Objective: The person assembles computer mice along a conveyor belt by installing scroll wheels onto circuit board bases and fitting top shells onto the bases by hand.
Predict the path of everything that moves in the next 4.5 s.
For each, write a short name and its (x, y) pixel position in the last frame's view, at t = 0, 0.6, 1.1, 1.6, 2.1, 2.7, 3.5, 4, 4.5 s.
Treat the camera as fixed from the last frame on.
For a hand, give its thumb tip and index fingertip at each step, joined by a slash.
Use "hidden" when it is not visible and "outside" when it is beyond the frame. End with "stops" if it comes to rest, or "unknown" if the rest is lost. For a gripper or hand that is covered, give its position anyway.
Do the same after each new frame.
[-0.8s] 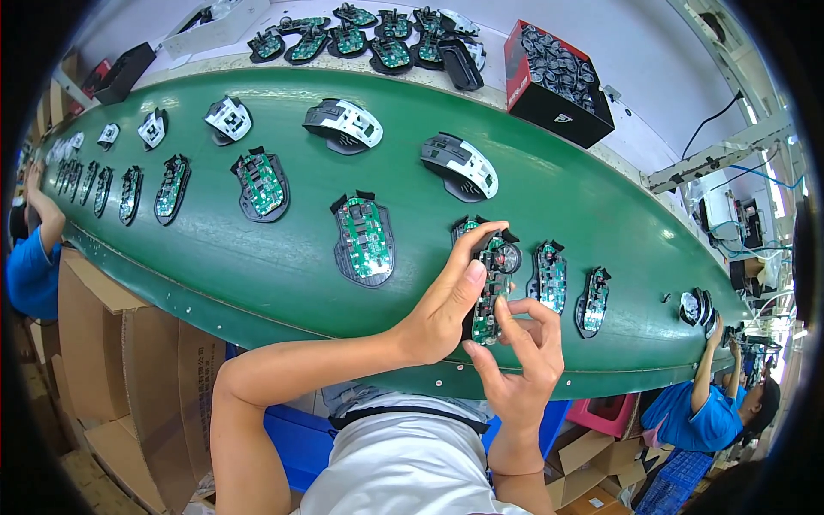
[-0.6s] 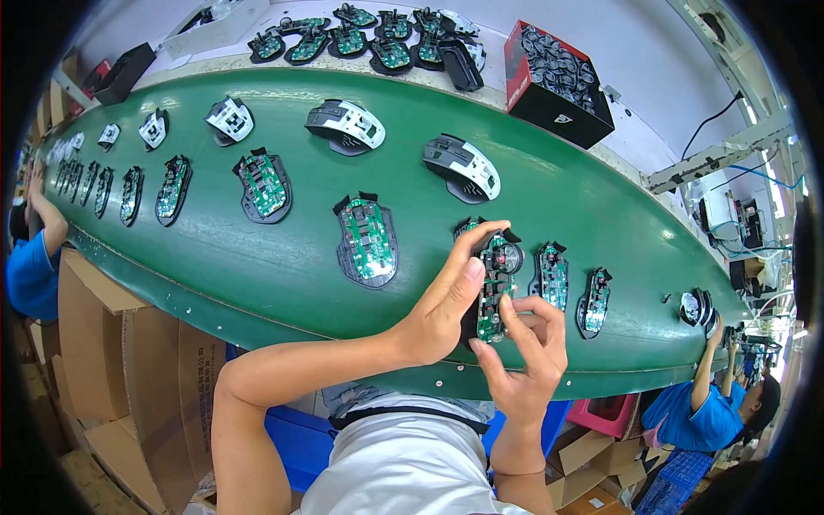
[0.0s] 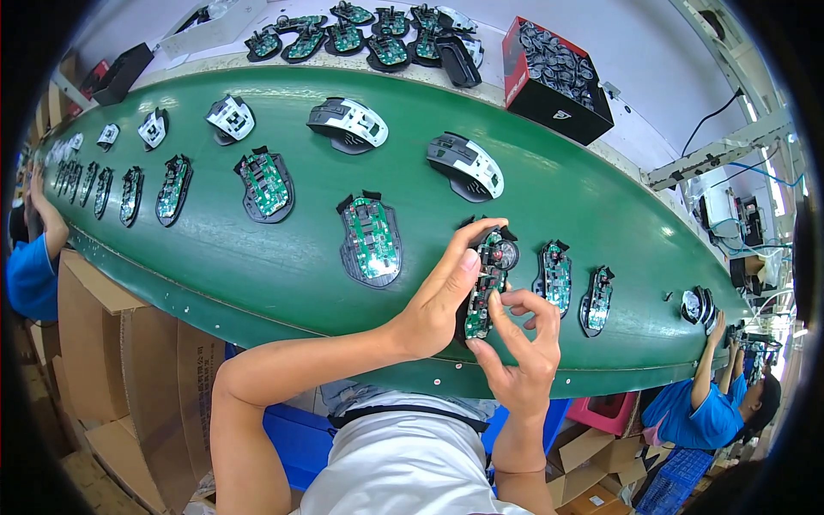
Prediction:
black mouse base with green circuit board: (488, 283) (478, 282) (484, 285) (489, 292) (491, 314) (489, 303) (490, 306) (485, 321) (458, 282)
left hand: (470, 251)/(498, 224) (461, 244)/(488, 223) (497, 309)/(497, 230) (487, 315)/(498, 244) (475, 337)/(497, 256) (481, 325)/(469, 285) (466, 321)/(471, 296) (456, 335)/(466, 311) (439, 265)/(441, 266)
right hand: (465, 343)/(488, 299) (455, 340)/(481, 296) (460, 345)/(490, 309) (494, 342)/(520, 303) (479, 319)/(515, 268) (505, 298)/(535, 269) (497, 317)/(536, 271) (489, 331)/(526, 298) (472, 297)/(463, 300)

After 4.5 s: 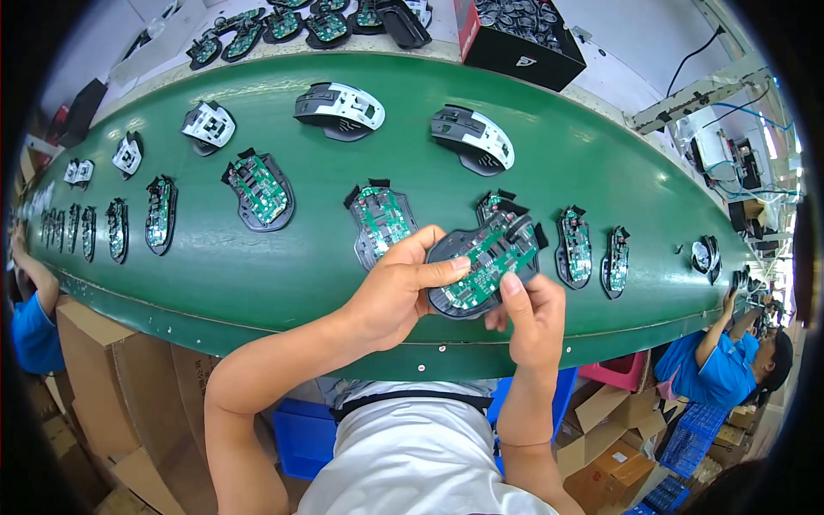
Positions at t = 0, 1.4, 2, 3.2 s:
black mouse base with green circuit board: (484, 264) (457, 297) (423, 284) (418, 271)
left hand: (464, 250)/(464, 249) (457, 338)/(453, 294) (424, 296)/(427, 272) (426, 285)/(430, 253)
right hand: (502, 279)/(491, 282) (458, 330)/(451, 350) (677, 222)/(678, 218) (614, 269)/(599, 257)

